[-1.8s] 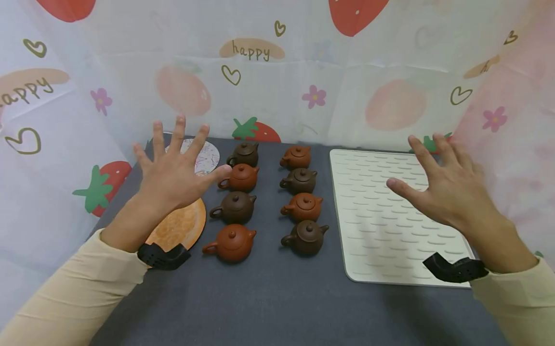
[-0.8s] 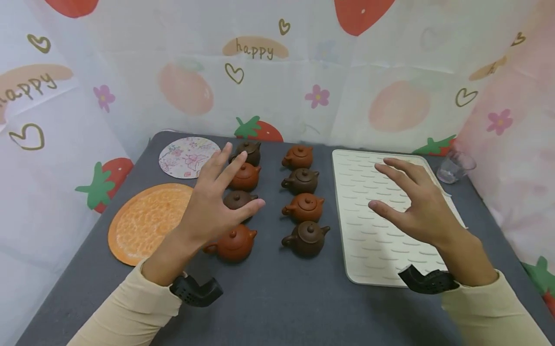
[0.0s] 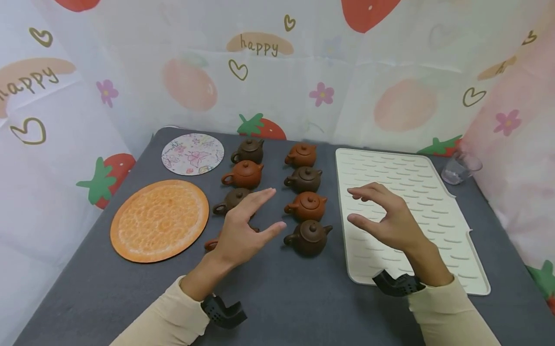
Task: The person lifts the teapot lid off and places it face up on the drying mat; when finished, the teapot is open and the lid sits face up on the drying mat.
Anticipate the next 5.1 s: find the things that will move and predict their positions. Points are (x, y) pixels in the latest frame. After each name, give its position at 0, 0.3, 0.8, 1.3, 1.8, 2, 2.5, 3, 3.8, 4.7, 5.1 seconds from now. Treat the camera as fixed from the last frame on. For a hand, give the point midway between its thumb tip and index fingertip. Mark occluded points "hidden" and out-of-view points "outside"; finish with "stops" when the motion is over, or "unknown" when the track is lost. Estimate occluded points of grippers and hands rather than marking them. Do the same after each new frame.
dark brown teapot lid: (311, 230) (311, 230) (311, 230) (311, 230) (308, 230) (308, 229) (310, 226) (312, 220) (326, 206) (356, 210) (382, 214)
left hand: (276, 206) (285, 214) (293, 221) (294, 229) stops
right hand: (342, 204) (332, 207) (321, 212) (309, 221) (304, 224) (304, 225) (309, 219) (313, 216) (325, 198) (346, 209) (371, 214)

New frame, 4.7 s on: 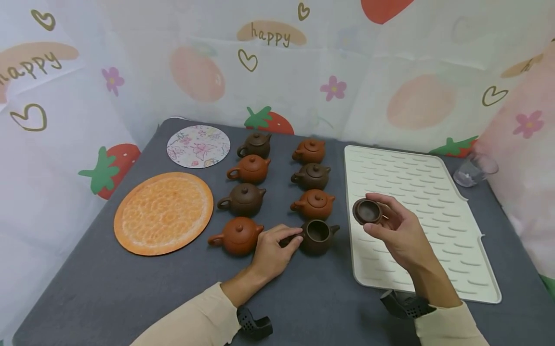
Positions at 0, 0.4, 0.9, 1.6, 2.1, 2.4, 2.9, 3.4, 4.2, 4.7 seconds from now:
dark brown teapot lid: (368, 211) (395, 217) (430, 232) (459, 249) (461, 261) (462, 267) (461, 270) stops
right hand: (356, 210) (382, 216) (414, 228) (439, 243) (440, 252) (439, 256) (440, 260) (437, 259) (443, 256) (455, 243)

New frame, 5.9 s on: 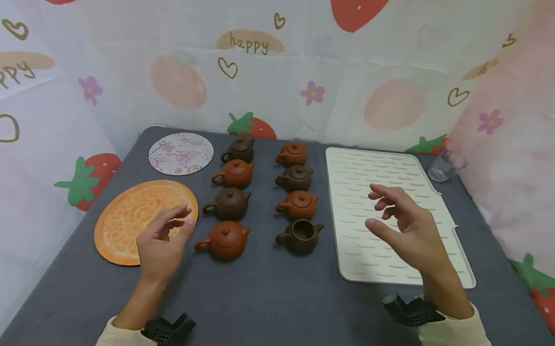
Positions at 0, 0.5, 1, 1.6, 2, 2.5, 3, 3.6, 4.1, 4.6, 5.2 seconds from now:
larger red clay teapot lid: (225, 232) (225, 232) (225, 232) (225, 232) (225, 232) (224, 232) (223, 229) (231, 221) (239, 217) (267, 216) (314, 221)
left hand: (194, 211) (201, 224) (206, 230) (211, 234) stops
right hand: (360, 204) (300, 204) (249, 212) (229, 225) (225, 229) (224, 228) (229, 224) (236, 208) (242, 208) (263, 210) (308, 217)

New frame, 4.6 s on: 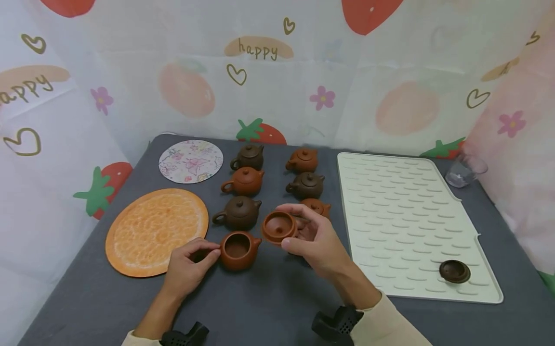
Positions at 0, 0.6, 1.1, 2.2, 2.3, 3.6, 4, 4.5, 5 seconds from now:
larger red clay teapot lid: (279, 227) (328, 231) (369, 239) (418, 261) (418, 263) (415, 270) (415, 270) (415, 271) (420, 269)
right hand: (275, 221) (321, 228) (358, 234) (403, 252) (402, 254) (398, 259) (400, 259) (399, 260) (405, 256)

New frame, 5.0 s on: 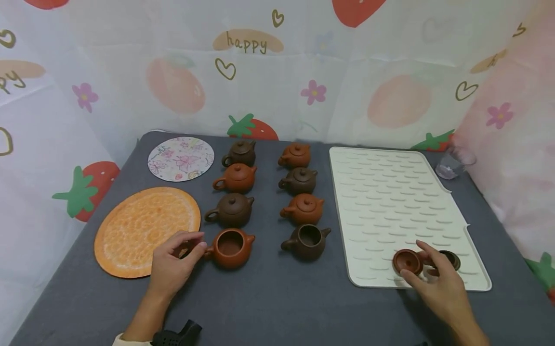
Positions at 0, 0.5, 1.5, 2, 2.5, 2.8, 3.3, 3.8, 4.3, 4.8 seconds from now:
small red clay teapot lid: (305, 203) (305, 203) (305, 203) (305, 203) (305, 203) (304, 202) (304, 201) (305, 196) (314, 191) (329, 189)
left hand: (208, 236) (210, 211) (286, 189) (291, 195) (290, 201) stops
right hand: (397, 249) (417, 226) (339, 189) (313, 190) (303, 197) (301, 199) (301, 197) (306, 195) (312, 184) (321, 185)

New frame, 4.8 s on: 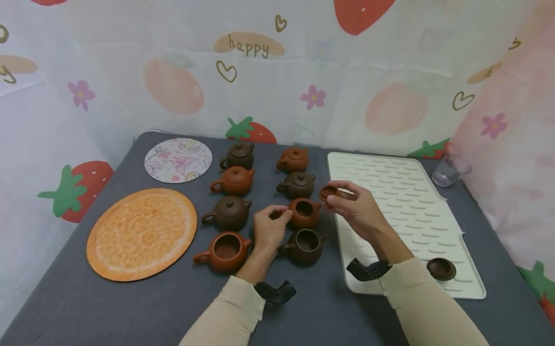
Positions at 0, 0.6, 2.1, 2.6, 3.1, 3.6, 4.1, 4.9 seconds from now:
small red clay teapot lid: (329, 193) (366, 199) (419, 235) (419, 241) (418, 241) (419, 242) stops
left hand: (287, 206) (287, 207) (287, 207) (287, 207) (288, 207) (287, 207) (287, 205) (263, 184)
right hand: (320, 190) (353, 199) (402, 230) (401, 237) (401, 237) (402, 237) (404, 232) (403, 215)

